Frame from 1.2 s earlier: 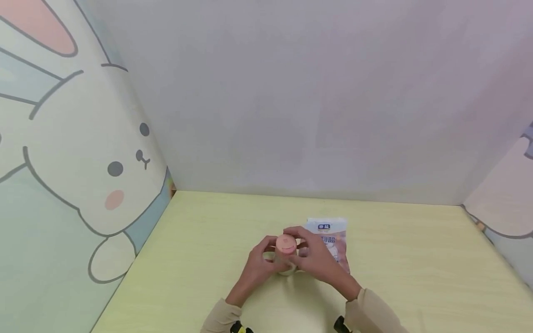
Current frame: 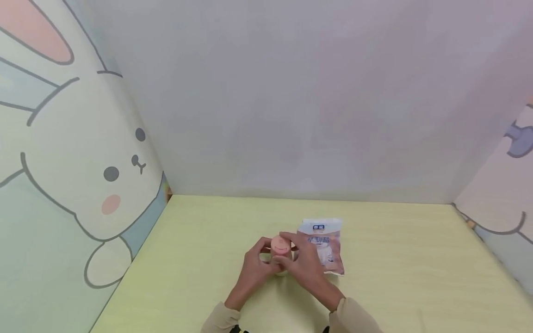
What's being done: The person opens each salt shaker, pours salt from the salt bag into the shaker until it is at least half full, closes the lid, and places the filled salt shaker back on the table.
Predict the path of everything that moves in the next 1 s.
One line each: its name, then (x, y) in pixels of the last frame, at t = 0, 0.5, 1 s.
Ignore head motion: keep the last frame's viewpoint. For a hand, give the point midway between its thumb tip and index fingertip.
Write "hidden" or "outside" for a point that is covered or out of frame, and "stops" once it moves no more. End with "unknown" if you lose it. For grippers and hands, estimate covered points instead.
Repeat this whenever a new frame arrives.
left hand: (283, 258) (283, 258) (272, 264)
right hand: (277, 249) (309, 264) (326, 276)

